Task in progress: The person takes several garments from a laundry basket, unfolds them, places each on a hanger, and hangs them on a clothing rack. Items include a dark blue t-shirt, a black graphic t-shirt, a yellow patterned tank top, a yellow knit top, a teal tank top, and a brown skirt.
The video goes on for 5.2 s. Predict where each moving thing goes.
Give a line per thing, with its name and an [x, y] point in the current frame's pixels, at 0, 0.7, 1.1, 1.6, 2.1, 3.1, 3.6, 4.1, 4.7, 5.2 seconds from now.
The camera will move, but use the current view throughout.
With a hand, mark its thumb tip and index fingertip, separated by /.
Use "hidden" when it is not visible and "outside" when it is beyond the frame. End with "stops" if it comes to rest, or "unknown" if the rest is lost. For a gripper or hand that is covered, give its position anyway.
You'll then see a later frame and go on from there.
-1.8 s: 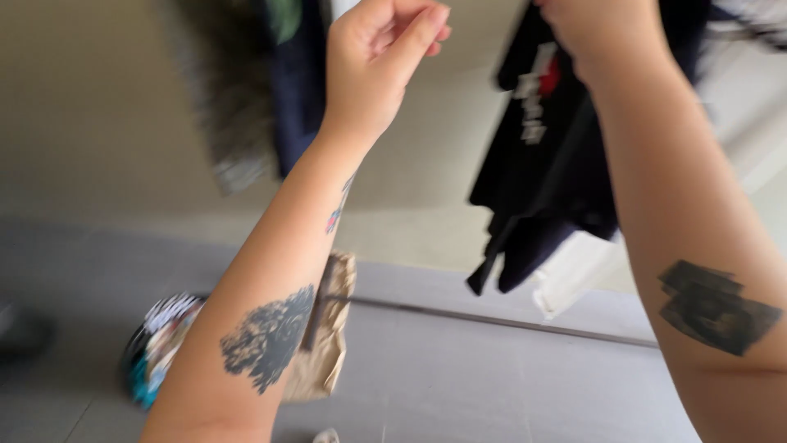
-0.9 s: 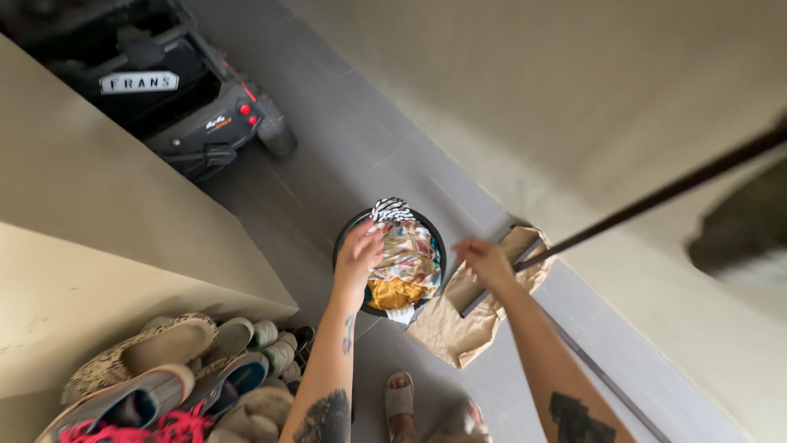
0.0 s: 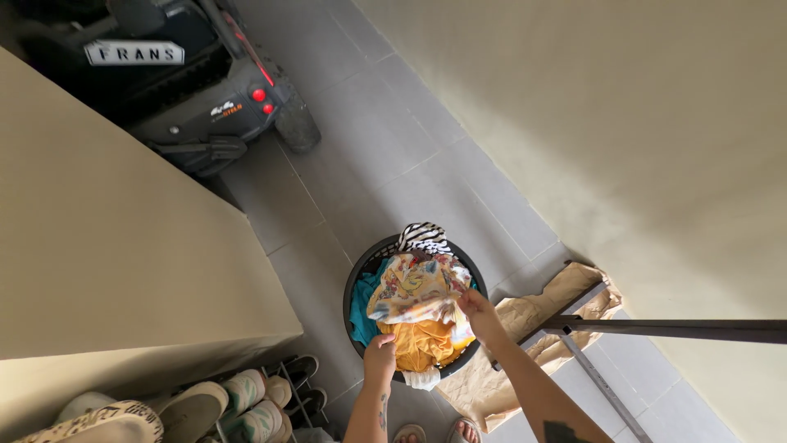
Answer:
yellow patterned tank top: [418, 290] outside outside hidden hidden hidden hidden hidden hidden hidden
left hand: [393, 344]/[392, 335] [580, 355]/[560, 288] [710, 353]/[734, 363] outside outside outside outside unknown
right hand: [457, 301]/[458, 305] [646, 222]/[618, 230] [739, 414]/[761, 397] outside outside unknown

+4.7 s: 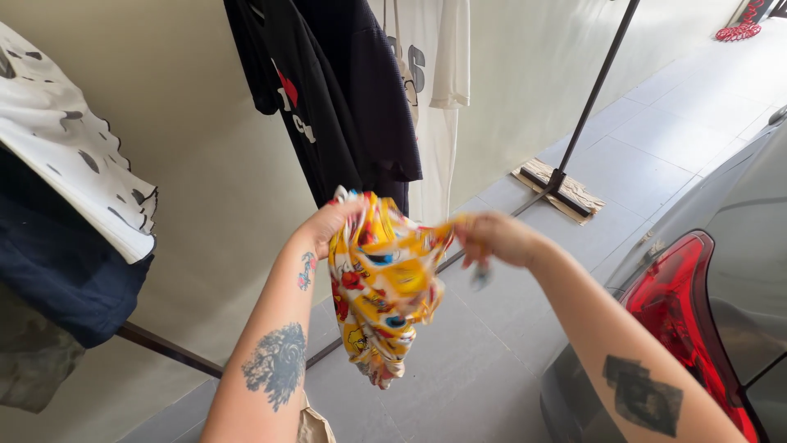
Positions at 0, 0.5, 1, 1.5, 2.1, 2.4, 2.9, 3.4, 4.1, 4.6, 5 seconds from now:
yellow patterned tank top: [384, 281] [423, 304] [468, 275] [451, 275] [457, 257] [475, 254] [448, 195] [452, 186] [459, 263] [451, 316] [446, 327]
black plastic hanger: hidden hidden hidden hidden outside outside outside outside [681, 58] [589, 143] [605, 87]
left hand: [369, 204]/[378, 214] [415, 156]/[414, 167] [471, 116]/[477, 74] [421, 111]/[436, 95] [405, 89]/[422, 64] [465, 47]/[465, 47] [480, 9]/[479, 4] [453, 6]/outside [469, 103]/[470, 86] [468, 153]/[470, 154] [447, 121]/[453, 118]
right hand: [455, 229]/[460, 247] [424, 163]/[436, 170] [439, 301]/[455, 301] [520, 238]/[520, 240] [543, 53]/[539, 43] [534, 49]/[531, 45] outside outside [732, 80]/[733, 77] [632, 155]/[654, 139] [468, 318]/[468, 322]

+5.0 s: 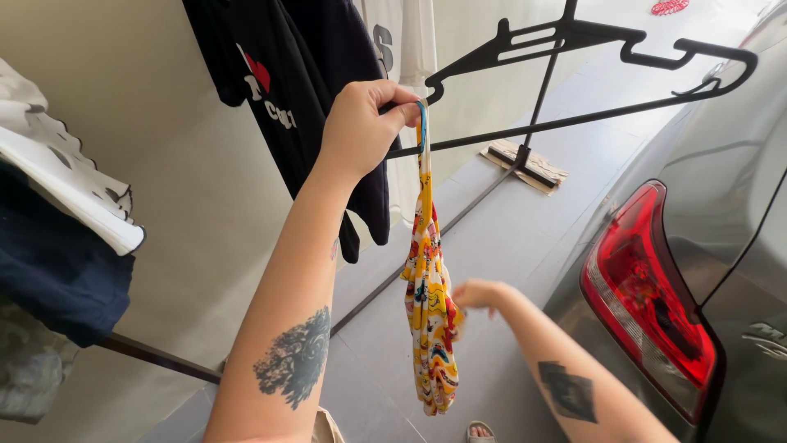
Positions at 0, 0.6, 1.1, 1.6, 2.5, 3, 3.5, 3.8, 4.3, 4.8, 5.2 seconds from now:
yellow patterned tank top: [432, 314] [438, 294] [450, 284] [411, 295] [282, 215] [285, 156] stops
black plastic hanger: [566, 62] [442, 166] [441, 150] [370, 100] outside hidden hidden hidden hidden hidden hidden
left hand: [415, 107]/[421, 104] [334, 189]/[341, 185] [331, 178]/[337, 172] [262, 141]/[265, 136] [189, 29]/outside [85, 52]/outside outside outside outside outside outside
right hand: [451, 302]/[451, 306] [549, 181]/[539, 177] [527, 130]/[512, 115] [504, 93]/[490, 99] outside outside outside outside outside outside outside

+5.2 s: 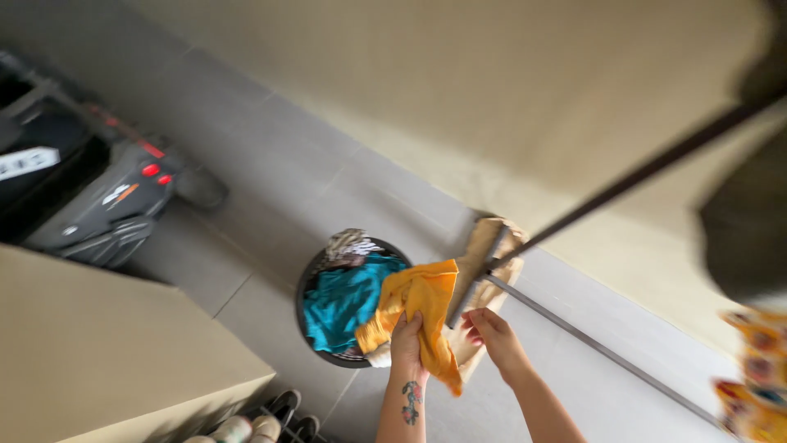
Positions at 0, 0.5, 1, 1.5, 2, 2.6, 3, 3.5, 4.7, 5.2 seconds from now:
yellow knit top: [418, 314] [706, 434] outside outside outside outside outside outside outside outside
left hand: [417, 313]/[418, 299] outside/[703, 394] outside outside outside outside outside outside outside outside
right hand: [474, 315]/[462, 318] [718, 393]/[709, 383] outside outside outside outside outside outside outside outside

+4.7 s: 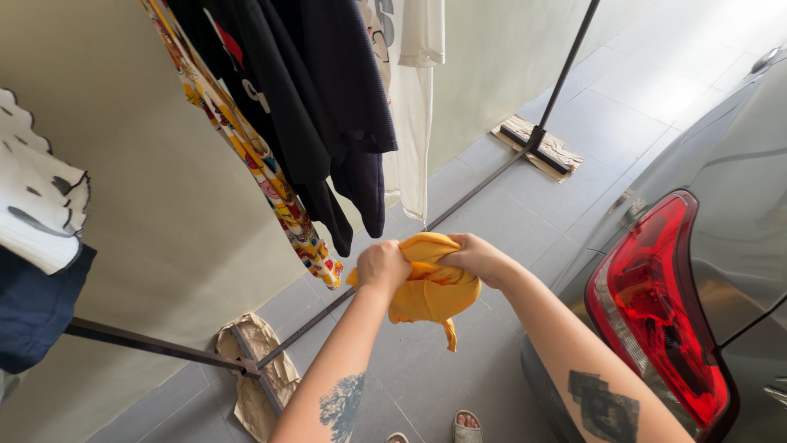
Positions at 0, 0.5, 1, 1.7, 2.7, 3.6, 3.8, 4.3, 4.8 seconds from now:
yellow knit top: [428, 283] [432, 286] [438, 285] [415, 277] [441, 278] [505, 257] [517, 226] [493, 190] [449, 185]
left hand: [407, 252]/[403, 250] [408, 251]/[408, 246] [421, 264]/[442, 254] [428, 233]/[439, 238] [423, 224]/[436, 234] [490, 308]/[475, 267] [476, 313]/[484, 284] [447, 314]/[454, 309] [458, 201]/[434, 186]
right hand: [442, 262]/[437, 249] [445, 254]/[441, 238] [458, 241]/[456, 228] [426, 256]/[419, 254] [476, 274]/[455, 269] [512, 135]/[507, 142] [558, 81]/[553, 88] outside [460, 46]/[459, 53]

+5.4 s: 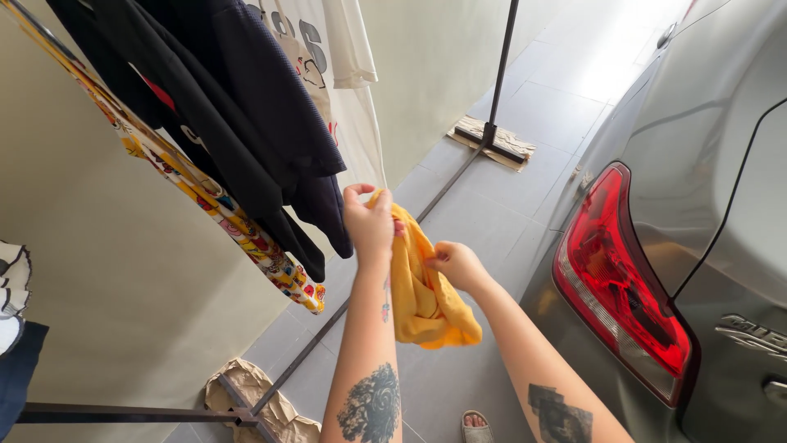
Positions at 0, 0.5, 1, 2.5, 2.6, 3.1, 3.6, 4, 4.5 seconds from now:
yellow knit top: [424, 285] [442, 252] [451, 274] [448, 280] [445, 281] [416, 283] [424, 296] [422, 271] [424, 271]
left hand: [386, 191]/[374, 188] [416, 231]/[401, 236] [429, 226]/[420, 230] [411, 264]/[420, 253] [402, 254]/[414, 242] [412, 257]/[422, 243] [366, 259]/[389, 248] [377, 246]/[395, 236] [380, 251]/[384, 234]
right hand: [428, 263]/[435, 262] [426, 186]/[421, 194] [450, 203]/[454, 199] [469, 209]/[459, 213] [467, 219]/[464, 221] [412, 278]/[406, 277] [444, 253]/[433, 250] [482, 227]/[457, 231] [481, 227]/[470, 208]

